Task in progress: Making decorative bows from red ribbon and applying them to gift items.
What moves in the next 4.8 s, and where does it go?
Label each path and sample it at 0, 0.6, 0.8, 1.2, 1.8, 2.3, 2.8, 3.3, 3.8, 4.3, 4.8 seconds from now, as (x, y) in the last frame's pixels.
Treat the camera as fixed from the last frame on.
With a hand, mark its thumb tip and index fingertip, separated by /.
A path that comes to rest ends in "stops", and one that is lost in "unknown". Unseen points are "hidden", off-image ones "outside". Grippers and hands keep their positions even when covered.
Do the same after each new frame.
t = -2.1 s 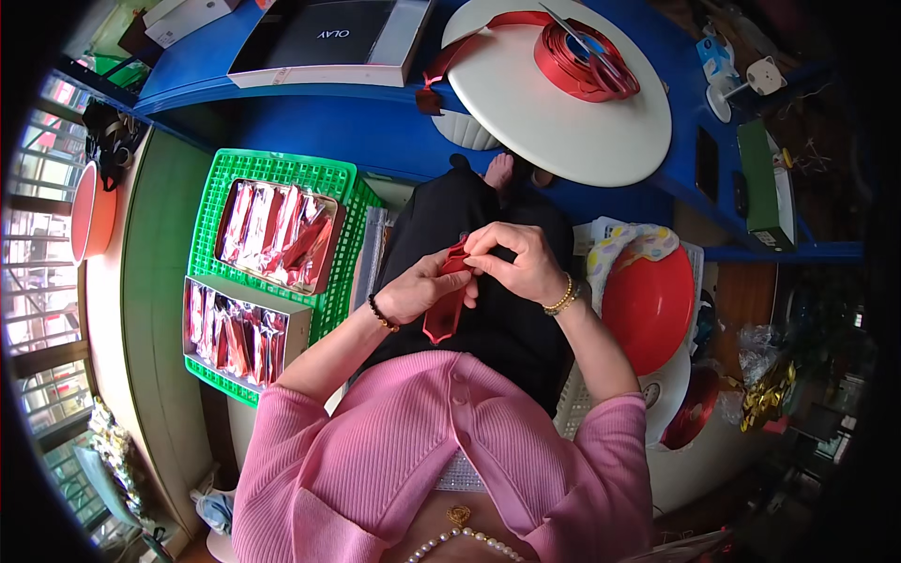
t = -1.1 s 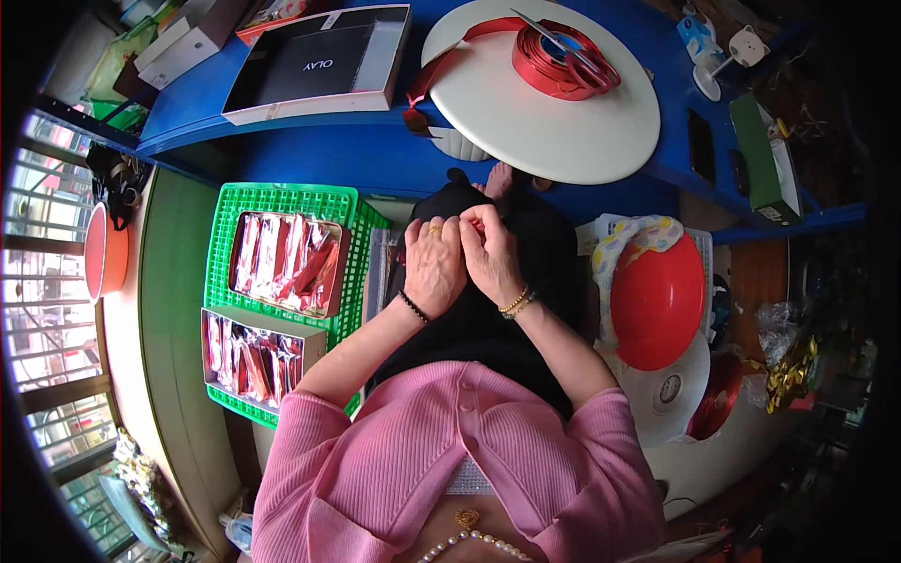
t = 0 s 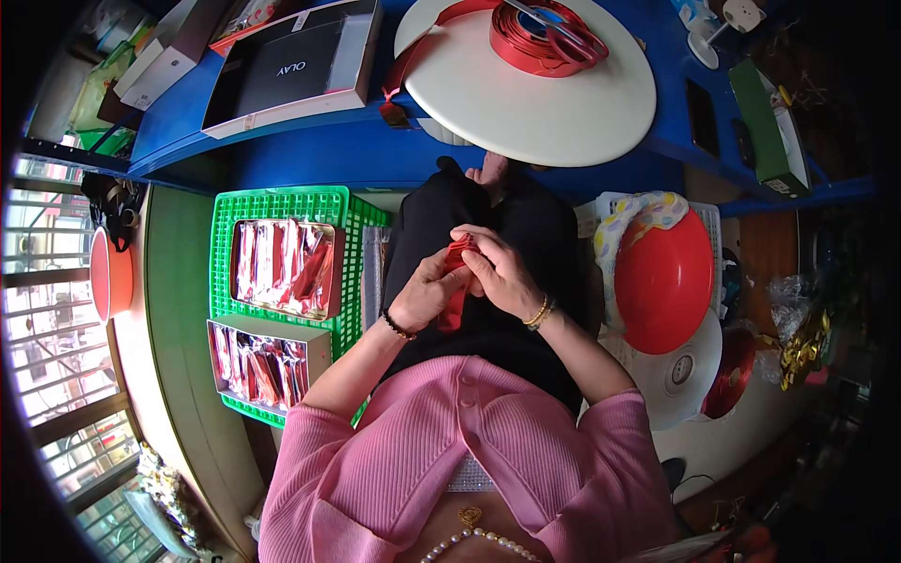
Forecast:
folded red ribbon bow: (455, 286) (454, 312) (454, 313) (440, 280) (427, 253) (428, 244) (446, 257) (429, 234) (449, 209) (463, 213) (475, 215)
clear plastic sleeve: hidden hidden hidden hidden hidden hidden hidden hidden hidden (339, 54) (318, 44)
left hand: (470, 267)/(480, 259) (470, 289)/(477, 293) (471, 289)/(478, 298) (443, 254)/(457, 259) (416, 220)/(433, 223) (416, 217)/(433, 220) (420, 212)/(438, 208) (402, 201)/(416, 197) (334, 67)/(326, 65) (335, 87)/(324, 87) (313, 59)/(313, 61)
right hand: (466, 251)/(456, 239) (462, 271)/(451, 256) (463, 274)/(452, 265) (465, 269)/(471, 231) (453, 281)/(444, 279) (446, 272)/(445, 274) (450, 266)/(457, 274) (435, 258)/(443, 240) (461, 232)/(468, 230) (473, 236)/(481, 233) (486, 242)/(495, 238)

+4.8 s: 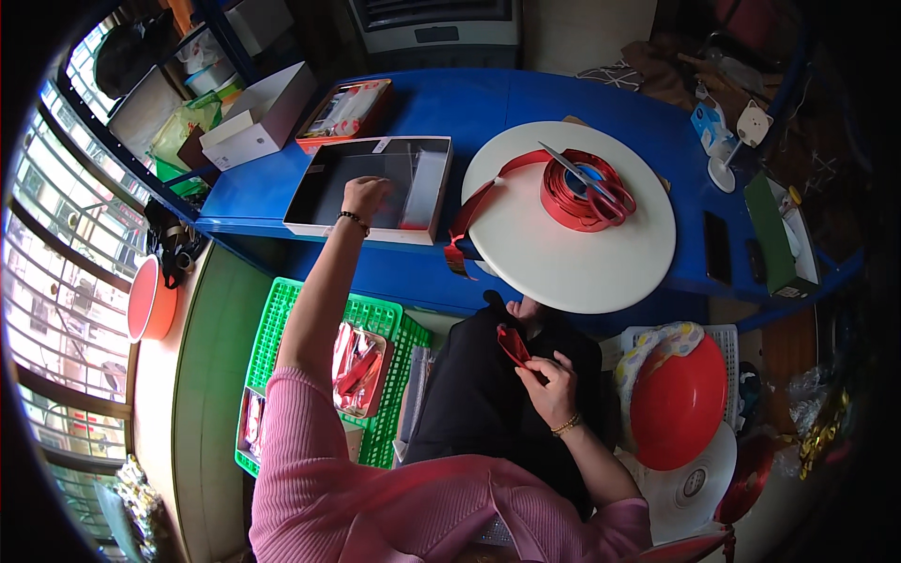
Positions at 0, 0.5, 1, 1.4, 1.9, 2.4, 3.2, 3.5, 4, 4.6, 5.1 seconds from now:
folded red ribbon bow: (514, 348) (508, 337) (506, 335) (506, 340) (503, 347) (485, 357) (481, 355) (472, 343) (476, 353) (498, 339) (490, 342)
clear plastic sleeve: (396, 172) (455, 271) (468, 285) (474, 314) (466, 310) (450, 308) (467, 335) (472, 343) (480, 356) (497, 342) (489, 344)
left hand: (390, 185)/(389, 186) (448, 282)/(453, 287) (479, 317)/(483, 313) (489, 322)/(494, 330) (490, 324)/(496, 321) (462, 304)/(474, 307) (463, 317)/(486, 326) (481, 341)/(496, 346) (468, 332)/(486, 336) (486, 374)/(489, 383) (480, 379)/(480, 383)
right hand: (520, 371)/(528, 368) (520, 362)/(528, 358) (516, 358)/(523, 357) (517, 362)/(523, 361) (510, 366)/(516, 365) (494, 390)/(505, 358) (500, 379)/(498, 371) (498, 376)/(495, 368) (518, 388)/(518, 372) (499, 381)/(499, 386) (482, 407)/(490, 393)

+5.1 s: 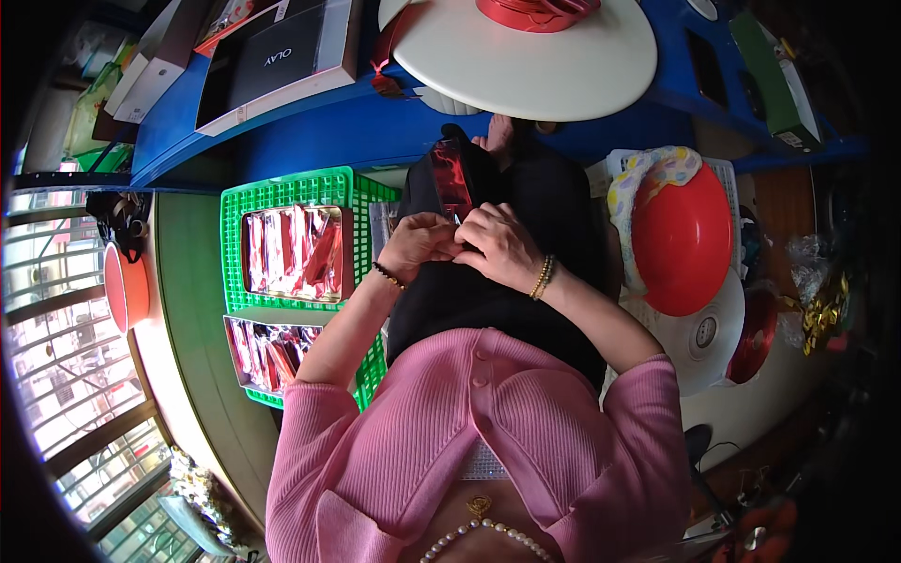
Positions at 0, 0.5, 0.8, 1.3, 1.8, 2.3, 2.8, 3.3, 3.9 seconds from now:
folded red ribbon bow: (452, 177) (451, 183) (448, 184) (439, 194) (444, 188) (442, 199) (445, 202) (441, 197) (286, 217)
clear plastic sleeve: (452, 180) (453, 187) (451, 191) (441, 200) (445, 191) (442, 199) (443, 202) (441, 197) (285, 215)
left hand: (451, 224)/(453, 229) (449, 220)/(451, 225) (444, 227)/(444, 231) (431, 232)/(434, 240) (430, 251)/(443, 237) (443, 257)/(443, 248) (442, 251)/(437, 251) (439, 238)/(425, 242) (294, 255)/(287, 240)
right hand: (460, 257)/(464, 238) (509, 220)/(520, 222) (654, 205)/(653, 206) (681, 218)/(657, 219) (474, 254)/(456, 243) (471, 243)/(473, 241) (466, 240)/(476, 244) (461, 235)/(474, 241) (506, 191)/(509, 190)

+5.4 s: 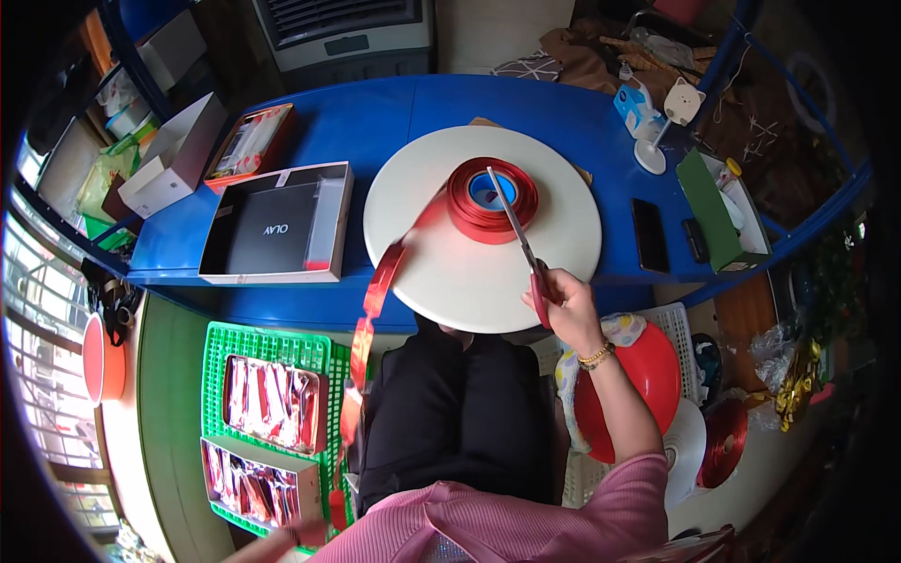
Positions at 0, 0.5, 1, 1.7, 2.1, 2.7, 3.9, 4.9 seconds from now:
red-handled scissors: (527, 251) (476, 220) (439, 213) (467, 186) (469, 194) (375, 370) (414, 418) (474, 184)
roll of red ribbon: (491, 198) (483, 200) (483, 193) (486, 188) (476, 199) (471, 205) stops
length of notched red ribbon: (355, 387) (366, 311) (371, 320) (384, 371) (330, 362) (391, 365) (369, 386) (317, 315)
left hand: (328, 489)/(329, 481) (409, 253)/(384, 231) (356, 345)/(353, 345) (377, 420)/(372, 409) (336, 384)/(334, 384) (398, 373)/(392, 351) (374, 386)/(379, 387) (316, 307)/(327, 304)
right hand: (526, 295)/(533, 290) (504, 258)/(512, 233) (480, 241)/(485, 214) (506, 206)/(507, 182) (510, 216)/(509, 195) (405, 389)/(413, 350) (443, 440)/(441, 405) (508, 200)/(513, 184)

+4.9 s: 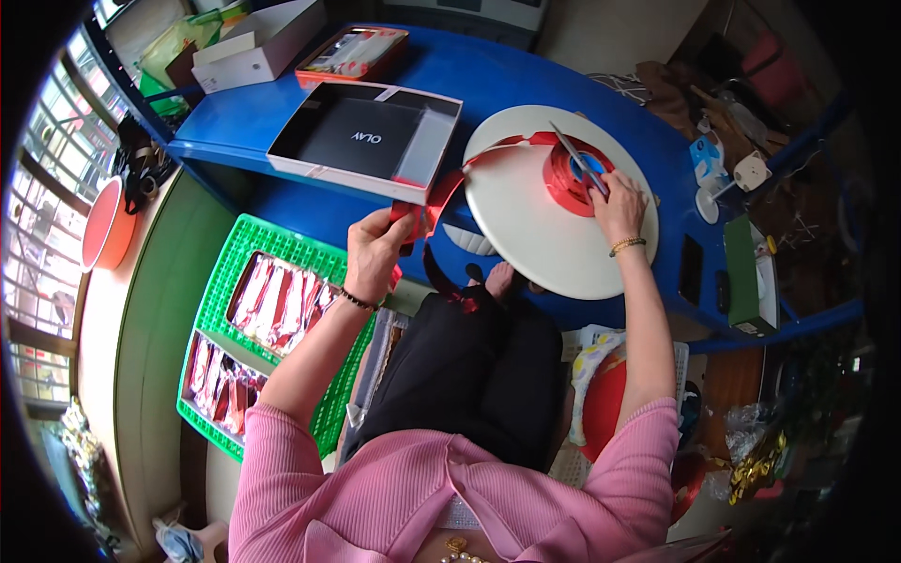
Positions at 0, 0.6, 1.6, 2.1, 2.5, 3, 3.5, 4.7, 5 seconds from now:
length of notched red ribbon: (405, 225) (392, 236) (412, 275) (319, 201) (402, 262) (369, 205) (349, 227) (386, 226) (328, 178)
left hand: (411, 216)/(418, 218) (392, 197)/(412, 199) (429, 265)/(433, 295) (281, 72)/(319, 112) (411, 269)/(419, 261) (383, 173)/(409, 236) (318, 171)/(360, 188) (383, 188)/(419, 234) (308, 106)/(344, 146)
right hand: (596, 191)/(606, 179) (403, 294)/(414, 287) (438, 335)/(451, 242) (365, 331)/(366, 322) (418, 283)/(418, 274) (382, 348)/(377, 292) (413, 300)/(413, 295) (417, 337)/(386, 285) (399, 332)/(398, 320)

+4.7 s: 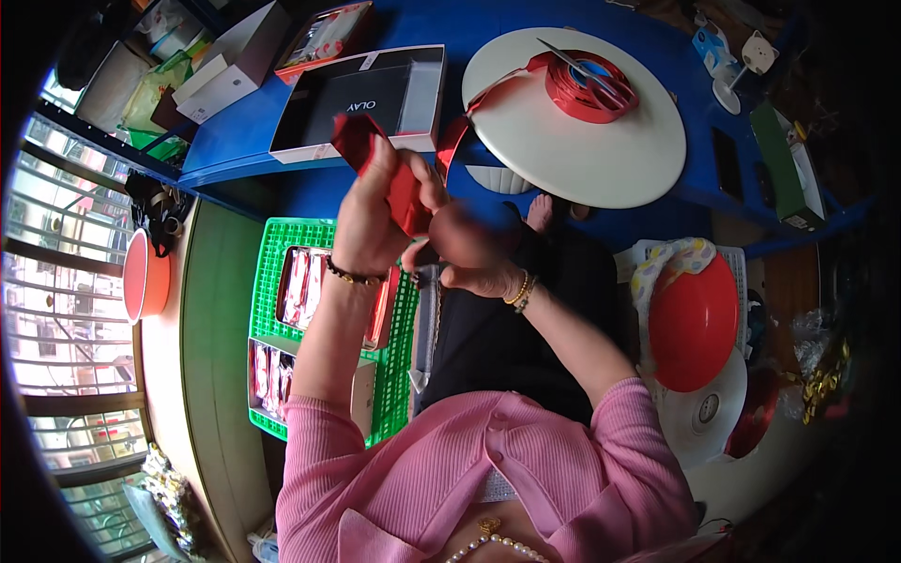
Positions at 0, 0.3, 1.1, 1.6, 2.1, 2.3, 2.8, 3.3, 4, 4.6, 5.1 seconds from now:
length of notched red ribbon: (390, 176) (322, 149) (432, 208) (366, 202) (463, 214) (470, 218) (435, 229) (493, 257) (525, 340) (507, 354) (504, 351)
left hand: (375, 139)/(423, 173) (280, 91)/(325, 113) (454, 212)/(465, 220) (347, 150)/(367, 155) (456, 226)/(481, 197) (499, 239)/(500, 233) (419, 186)/(443, 211) (512, 274)/(517, 271) (539, 343)/(541, 353) (514, 335)/(526, 335) (516, 338)/(526, 340)
right hand: (449, 279)/(411, 238) (437, 283)/(436, 272) (452, 205)/(446, 168) (484, 293)/(481, 289) (492, 201)/(482, 171) (484, 201)/(475, 195) (494, 297)/(486, 255) (551, 254)/(532, 216) (525, 304)/(517, 284) (519, 325)/(506, 304) (512, 323)/(501, 310)

